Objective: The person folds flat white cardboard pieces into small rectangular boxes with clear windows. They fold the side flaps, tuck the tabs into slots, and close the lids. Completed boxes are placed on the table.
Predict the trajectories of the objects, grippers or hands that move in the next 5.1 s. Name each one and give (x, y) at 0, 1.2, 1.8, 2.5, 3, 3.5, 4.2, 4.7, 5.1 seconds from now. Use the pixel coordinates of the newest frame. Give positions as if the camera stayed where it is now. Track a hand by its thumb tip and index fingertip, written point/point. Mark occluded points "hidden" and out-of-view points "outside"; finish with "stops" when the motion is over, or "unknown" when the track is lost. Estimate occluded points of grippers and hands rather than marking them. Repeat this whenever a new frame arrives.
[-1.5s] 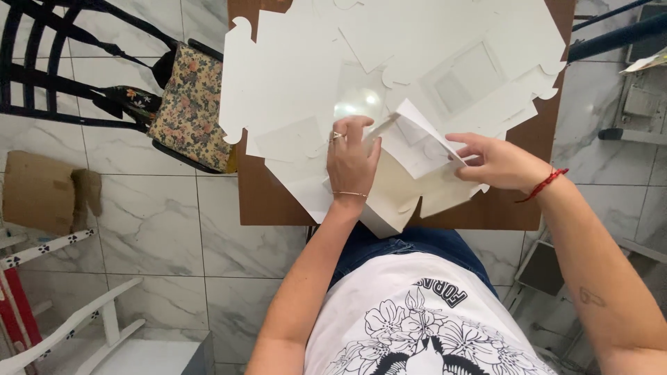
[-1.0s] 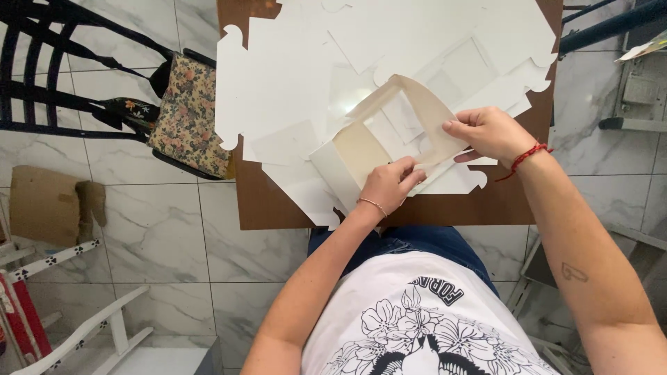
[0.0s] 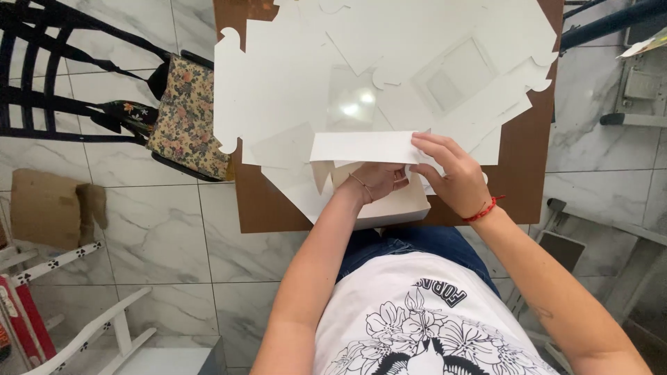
white cardboard window box: (370, 175) (369, 174) (377, 172) (373, 173) (376, 174) (388, 173) (365, 205) (367, 199) (366, 191)
left hand: (409, 159)/(407, 159) (415, 152)/(411, 154) (420, 149)/(413, 150) (410, 147)/(412, 148) (416, 150)/(411, 156) (429, 205)/(423, 190) (319, 205)/(342, 206) (324, 224)/(340, 211) (368, 199)/(366, 170)
right hand: (413, 163)/(412, 142) (419, 157)/(426, 168) (432, 154)/(432, 155) (428, 154)/(426, 157) (431, 155)/(431, 158) (445, 172)/(449, 128) (409, 234)/(388, 223) (405, 228)/(386, 221) (362, 199)/(365, 168)

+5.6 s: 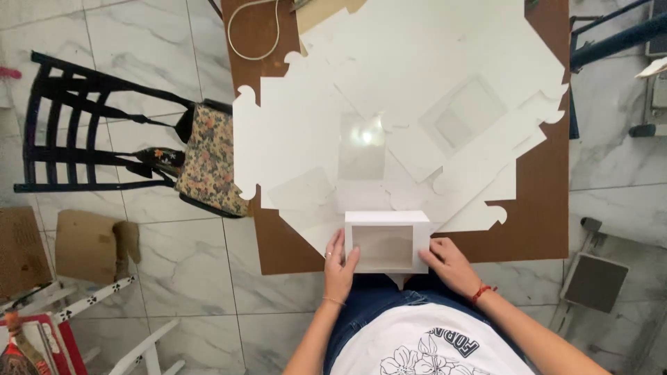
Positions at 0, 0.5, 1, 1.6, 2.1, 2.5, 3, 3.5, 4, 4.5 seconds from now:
white cardboard window box: (387, 243) (465, 35) outside outside outside outside hidden hidden hidden hidden
white die-cut box blank with window: (427, 81) (427, 81) (427, 81) (427, 81) (429, 77) (431, 79) (449, 69) (487, 47) (400, 156) (410, 159)
left hand: (357, 250)/(343, 230) (377, 109)/(353, 69) (378, 168)/(368, 150) (377, 164)/(372, 148) (386, 177)/(380, 164) (399, 177)/(388, 159) (394, 121)/(354, 69) (332, 139)/(332, 135) (350, 214)/(340, 198) (367, 219)/(357, 188)
right hand: (423, 255)/(420, 243) (542, 56)/(532, 47) outside outside (513, 59)/(523, 60) (507, 93)/(516, 78) (609, 27)/(592, 36) (567, 71)/outside (455, 186)/(459, 170) (469, 220)/(477, 195)

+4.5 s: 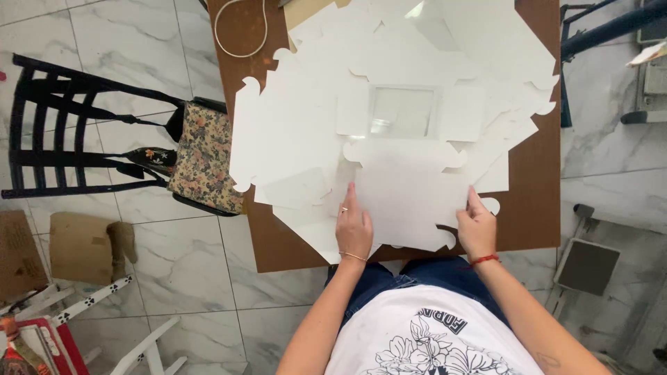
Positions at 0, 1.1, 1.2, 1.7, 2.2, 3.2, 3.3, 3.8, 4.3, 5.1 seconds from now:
white die-cut box blank with window: (403, 154) (401, 156) (401, 153) (400, 141) (377, 126) (408, 120) (406, 118) stops
left hand: (362, 215)/(351, 185) (359, 243)/(348, 229) (355, 243)/(339, 226) (359, 234)/(340, 225) (373, 241)/(371, 235) (369, 221)/(354, 210) (372, 219)/(355, 208) (382, 226)/(363, 209) (364, 212)/(353, 208) (362, 218)/(351, 204)
right hand: (462, 213)/(471, 189) (444, 244)/(452, 235) (442, 244)/(447, 237) (451, 224)/(461, 221) (421, 240)/(434, 212) (449, 208)/(465, 210) (446, 206)/(462, 205) (433, 221)/(445, 199) (431, 219)/(422, 202) (431, 219)/(420, 203)

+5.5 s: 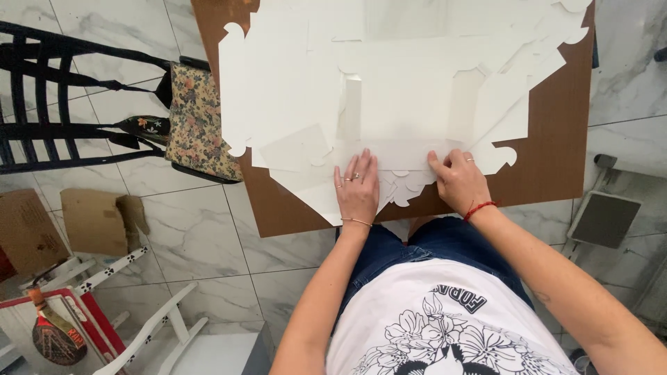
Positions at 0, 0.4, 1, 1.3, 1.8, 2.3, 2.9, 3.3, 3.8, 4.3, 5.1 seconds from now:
white die-cut box blank with window: (406, 60) (406, 57) (410, 61) (396, 90) (397, 92) (397, 95) (397, 127) (407, 134) (407, 139) stops
left hand: (372, 175)/(375, 158) (371, 172)/(376, 156) (371, 168)/(379, 155) (373, 184)/(376, 177) (373, 163)/(363, 144) (352, 121)/(328, 110) (348, 152)/(346, 143) (391, 173)/(365, 140) (350, 128)/(343, 119) (359, 127)/(347, 94) (368, 68)/(344, 32)
right hand: (441, 172)/(429, 157) (442, 168)/(433, 152) (447, 167)/(435, 154) (453, 162)/(445, 157) (444, 144)/(452, 133) (455, 88)/(470, 73) (456, 126)/(471, 112) (438, 150)/(453, 133) (484, 124)/(492, 107) (454, 117)/(474, 78) (451, 57)/(478, 19)

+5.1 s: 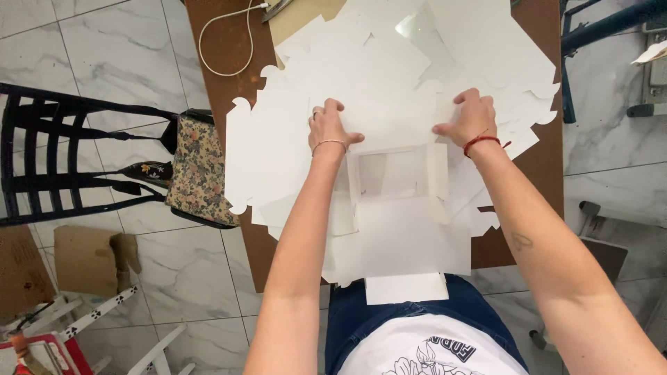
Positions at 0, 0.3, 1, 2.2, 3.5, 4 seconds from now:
white die-cut box blank with window: (398, 206) (398, 210) (401, 206) (389, 207) (382, 190) (375, 176)
left hand: (361, 141)/(340, 111) (350, 150)/(331, 131) (391, 153)/(379, 121) (325, 137)/(327, 128) (334, 137)/(335, 126) (451, 223)/(439, 222)
right hand: (435, 134)/(458, 104) (437, 131)/(450, 129) (398, 146)/(406, 113) (409, 132)/(406, 122) (450, 145)/(455, 119) (424, 256)/(437, 256)

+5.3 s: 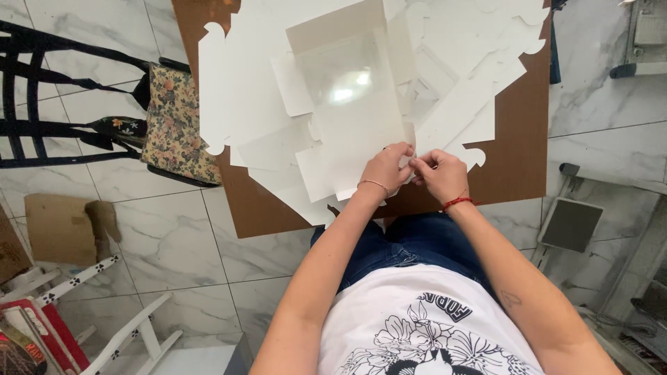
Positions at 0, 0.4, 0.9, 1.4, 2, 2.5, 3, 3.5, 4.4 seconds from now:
white die-cut box blank with window: (352, 109) (351, 109) (355, 110) (354, 106) (354, 100) (346, 102) (341, 135) (343, 156) (354, 149)
left hand: (411, 167)/(409, 157) (295, 179)/(308, 160) (321, 174)/(320, 180) (365, 167)/(365, 163) (372, 170)/(370, 166) (338, 186)/(345, 191) (379, 172)/(376, 168) (381, 185)/(380, 179) (390, 193)/(380, 185)
right hand: (413, 161)/(416, 165) (424, 162)/(430, 165) (339, 204)/(347, 202) (369, 194)/(383, 202) (379, 188)/(381, 180) (387, 163)/(388, 156) (385, 131)/(387, 132) (376, 177)/(388, 154) (385, 169)/(397, 154)

